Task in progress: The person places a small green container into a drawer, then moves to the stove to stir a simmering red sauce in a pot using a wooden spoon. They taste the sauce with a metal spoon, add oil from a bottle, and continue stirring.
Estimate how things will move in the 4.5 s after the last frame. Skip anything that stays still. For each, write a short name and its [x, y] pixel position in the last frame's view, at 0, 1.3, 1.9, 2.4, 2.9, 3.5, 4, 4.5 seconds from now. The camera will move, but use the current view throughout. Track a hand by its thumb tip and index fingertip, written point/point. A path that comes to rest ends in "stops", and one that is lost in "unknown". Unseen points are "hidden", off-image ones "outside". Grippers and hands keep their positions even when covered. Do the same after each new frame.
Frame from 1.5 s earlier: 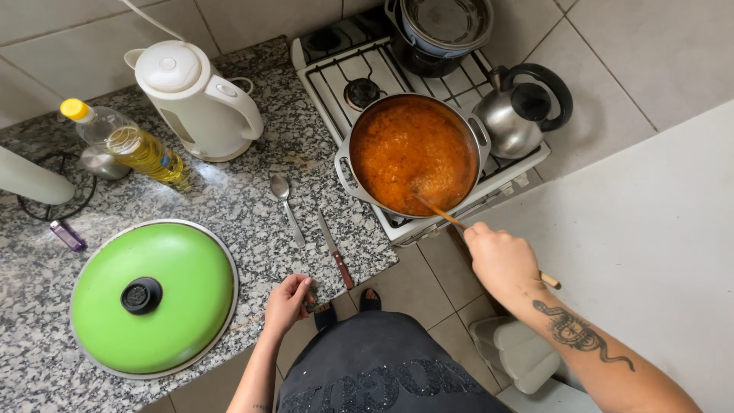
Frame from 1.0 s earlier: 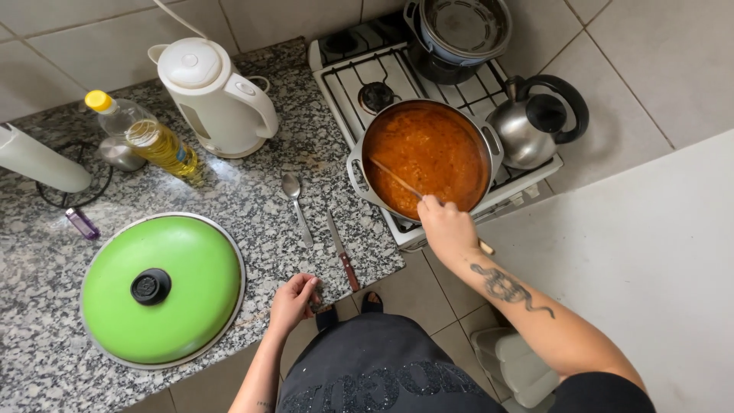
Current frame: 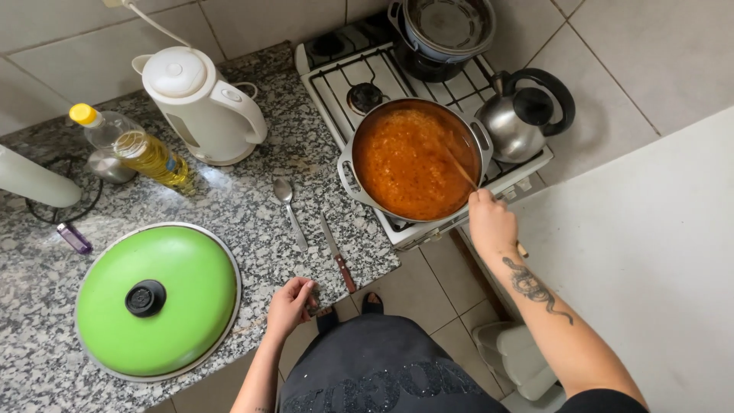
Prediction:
long wooden spoon: [475, 187] [476, 216] [491, 205] [457, 235] [472, 226] [499, 188] [455, 154] [417, 183]
right hand: [479, 205]/[478, 204] [492, 242]/[486, 231] [502, 224]/[497, 223] [477, 259]/[470, 250] [487, 226]/[488, 236] [511, 198]/[514, 204] [467, 171]/[464, 166] [427, 193]/[426, 195]

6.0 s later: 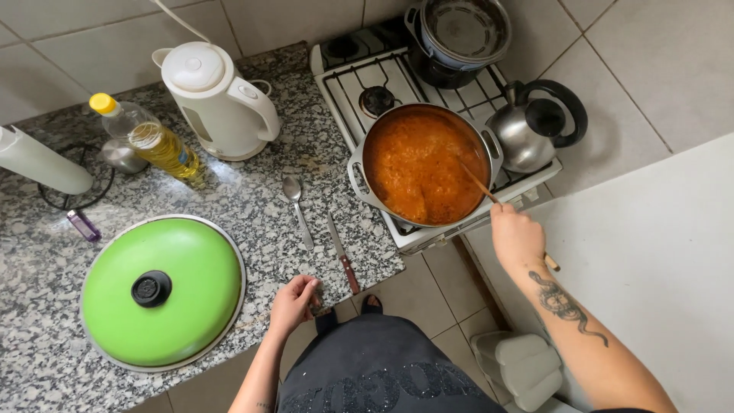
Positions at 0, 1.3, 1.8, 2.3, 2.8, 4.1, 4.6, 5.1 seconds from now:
long wooden spoon: [493, 198] [500, 206] [463, 205] [422, 213] [440, 168] [453, 232] [504, 211] [479, 240]
right hand: [504, 218]/[501, 217] [518, 224]/[511, 221] [472, 220]/[470, 220] [435, 227]/[431, 228] [447, 182]/[446, 181] [468, 252]/[460, 242] [519, 233]/[514, 229] [495, 263]/[488, 255]

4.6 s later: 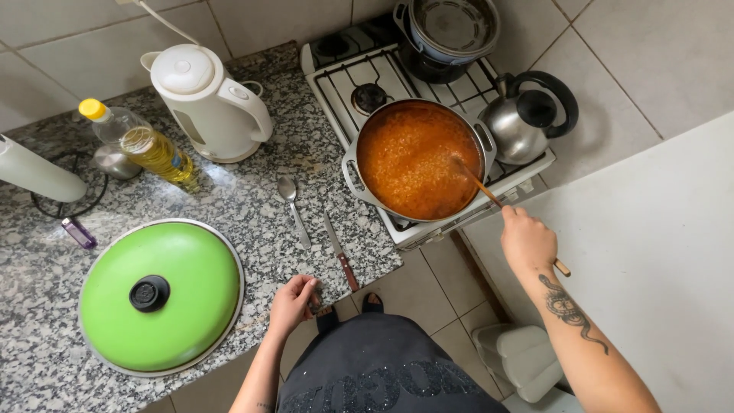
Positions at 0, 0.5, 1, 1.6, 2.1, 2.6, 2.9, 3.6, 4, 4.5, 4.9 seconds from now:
long wooden spoon: [499, 204] [475, 234] [490, 230] [467, 223] [345, 217] [352, 210] stops
metal spoon: [295, 211] [295, 211] [295, 211] [295, 211] [295, 211] [295, 211] [295, 211] [325, 214] [490, 150] [485, 120] [475, 126]
left hand: [314, 281]/[319, 285] [316, 280]/[320, 284] [316, 280]/[320, 284] [316, 280]/[319, 284] [313, 288]/[316, 291] [311, 286]/[315, 290] [310, 291]/[313, 292] [299, 315]/[305, 310] [368, 261]/[373, 259] [411, 249]/[411, 246] [404, 253]/[403, 250]
right hand: [515, 225]/[509, 221] [491, 255]/[484, 247] [501, 251]/[500, 242] [472, 261]/[477, 254] [366, 257]/[369, 243] [368, 244]/[365, 227] [332, 250]/[334, 248] [340, 222]/[342, 223] [513, 144]/[504, 144] [518, 107]/[503, 111] [492, 122]/[484, 123]

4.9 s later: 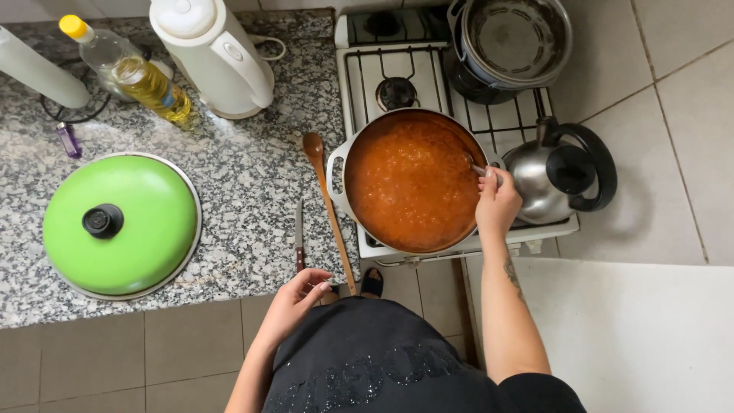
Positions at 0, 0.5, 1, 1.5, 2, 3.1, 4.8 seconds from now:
metal spoon: [479, 170] [415, 179] [417, 180] [461, 147] [403, 151] [446, 201] [463, 205]
left hand: [328, 285]/[333, 280] [306, 288]/[313, 282] [307, 283]/[311, 273] [293, 292]/[300, 285] [293, 296]/[301, 288] [355, 229]/[353, 224] [397, 275]/[404, 277]
right hand: [493, 174]/[486, 171] [431, 178]/[424, 178] [433, 183]/[427, 181] [479, 148]/[471, 149] [416, 142]/[408, 148] [481, 198]/[470, 201] [500, 203]/[487, 203]

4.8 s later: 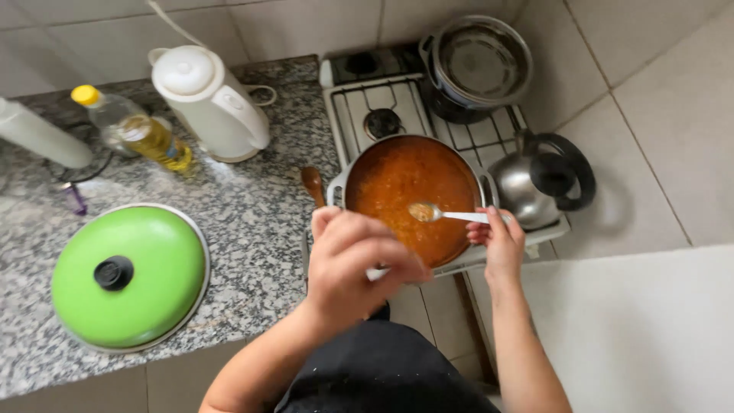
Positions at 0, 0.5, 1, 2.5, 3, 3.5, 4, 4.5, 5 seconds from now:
metal spoon: [458, 215] [434, 224] [420, 218] [433, 216] [431, 213] [433, 237] [388, 209] [458, 201] [430, 253]
left hand: [414, 272]/[421, 274] [250, 364]/[254, 341] outside [390, 214]/[385, 216] [380, 214]/[378, 213] outside outside [213, 310]/[222, 308] [234, 302]/[241, 301]
right hand: [491, 207]/[479, 209] [458, 213]/[451, 218] [440, 206]/[434, 208] [471, 213]/[461, 212] [471, 210]/[460, 209] [454, 227]/[447, 231] [405, 215]/[400, 209] [463, 216]/[461, 208] [439, 248]/[436, 250]

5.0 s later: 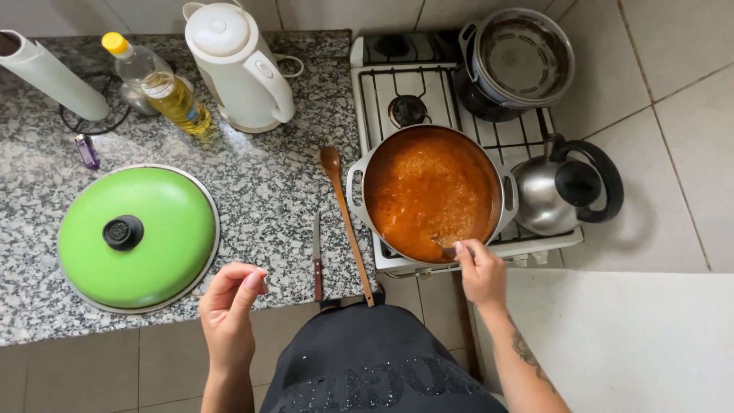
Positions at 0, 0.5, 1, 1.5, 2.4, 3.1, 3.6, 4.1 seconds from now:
metal spoon: [450, 249] [399, 180] [473, 184] [417, 223] [487, 186] [460, 250] [481, 234] [493, 250]
left hand: [256, 277]/[263, 276] [259, 286]/[266, 286] [266, 280]/[272, 280] [298, 267]/[305, 269] [300, 273]/[307, 274] [314, 265]/[320, 267] [313, 264]/[320, 265] [311, 257]/[324, 268]
right hand: [460, 246]/[455, 247] [409, 191]/[405, 183] [475, 194]/[474, 188] [426, 244]/[425, 233] [498, 205]/[493, 196] [473, 252]/[467, 254] [486, 263]/[488, 248] [500, 280]/[500, 264]

